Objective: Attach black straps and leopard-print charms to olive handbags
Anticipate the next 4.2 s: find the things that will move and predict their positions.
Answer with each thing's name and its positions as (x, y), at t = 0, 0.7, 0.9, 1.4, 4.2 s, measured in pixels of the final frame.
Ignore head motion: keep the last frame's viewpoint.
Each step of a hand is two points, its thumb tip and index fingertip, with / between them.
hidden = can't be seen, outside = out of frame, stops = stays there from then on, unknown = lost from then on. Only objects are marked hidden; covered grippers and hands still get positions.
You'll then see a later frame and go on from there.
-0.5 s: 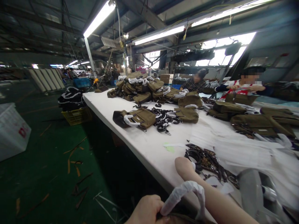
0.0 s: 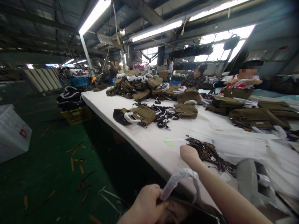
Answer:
olive handbag with white-wrapped handles: (185, 213) outside outside outside (198, 212)
left hand: (166, 202)/(164, 205) (169, 193)/(164, 197) (171, 194)/(165, 196) (173, 196)/(168, 200) unknown
right hand: (179, 148)/(181, 148) (171, 208)/(169, 211) (173, 216)/(167, 216) (176, 209)/(176, 213) (181, 203)/(180, 211)

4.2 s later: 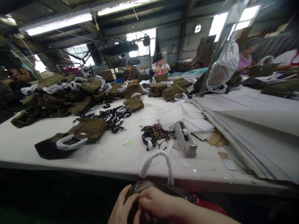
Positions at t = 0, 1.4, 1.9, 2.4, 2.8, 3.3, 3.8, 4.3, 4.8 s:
olive handbag with white-wrapped handles: (156, 196) (154, 188) (146, 188) (154, 194) (135, 195) (136, 194) outside stops
coiled black strap with white wrap: (149, 140) (149, 140) (149, 140) (149, 140) (149, 140) (148, 141) (135, 141) (130, 182) (131, 187)
right hand: (144, 202)/(144, 211) (202, 156)/(201, 159) (202, 176)/(206, 184) (196, 168)/(196, 171) (167, 178)/(150, 171) (146, 146)/(148, 144) (133, 142)/(133, 154) (120, 209)/(126, 203) outside/(121, 211)

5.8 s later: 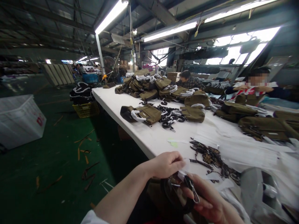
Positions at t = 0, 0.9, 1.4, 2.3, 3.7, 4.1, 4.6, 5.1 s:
coiled black strap with white wrap: (178, 192) (182, 185) (185, 187) (184, 172) (188, 169) (186, 174) (190, 183) (190, 189)
left hand: (186, 164)/(182, 167) (182, 169)/(182, 169) (186, 178)/(184, 172) (178, 168)/(177, 164) (184, 163)/(185, 166) (185, 159)/(184, 164) (194, 172)/(189, 170) (199, 186)/(189, 170)
right hand: (187, 173)/(183, 187) (187, 168)/(189, 190) (190, 175)/(184, 179) (188, 168)/(190, 180) (198, 172)/(191, 170) (195, 172)/(190, 177) (196, 164)/(188, 171) (191, 167)/(191, 175)

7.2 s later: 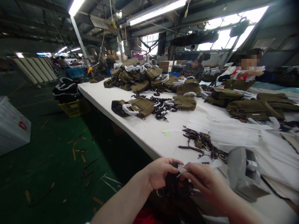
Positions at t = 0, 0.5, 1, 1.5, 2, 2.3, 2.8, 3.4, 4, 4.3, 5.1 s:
coiled black strap with white wrap: (179, 183) (176, 174) (179, 177) (182, 176) (180, 178) (181, 178) (187, 178) (183, 164) (185, 172) (183, 169) (183, 175)
left hand: (180, 174)/(185, 165) (186, 185)/(182, 158) (187, 183)/(185, 160) (191, 186)/(189, 167) (191, 182)/(187, 170) (190, 182)/(188, 169) (189, 168)/(190, 166) (182, 166)/(190, 155) (191, 167)/(191, 168) (187, 157)/(187, 158) (184, 154)/(184, 165)
right hand: (182, 174)/(183, 181) (180, 174)/(177, 173) (187, 168)/(186, 170) (191, 165)/(187, 168) (185, 172)/(184, 174) (188, 168)/(185, 171) (198, 146)/(194, 154) (192, 165)/(181, 153) (196, 159)/(194, 159) (197, 155)/(193, 148) (194, 156)/(197, 168)

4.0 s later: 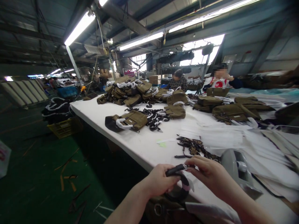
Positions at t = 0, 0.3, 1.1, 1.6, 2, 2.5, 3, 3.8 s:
coiled black strap with white wrap: (178, 183) (176, 181) (178, 187) (176, 184) (168, 179) (176, 184) (172, 175) (175, 177)
left hand: (183, 177)/(184, 178) (177, 167)/(178, 168) (176, 164)/(179, 176) (167, 158)/(181, 171) (168, 157)/(171, 167) (178, 165)/(175, 175) (167, 153)/(171, 168) (174, 165)/(174, 166)
right hand: (186, 168)/(185, 168) (187, 164)/(184, 157) (184, 165)/(189, 178) (186, 160)/(189, 172) (193, 171)/(196, 161) (186, 164)/(186, 173) (191, 173)/(195, 185) (183, 168)/(182, 177)

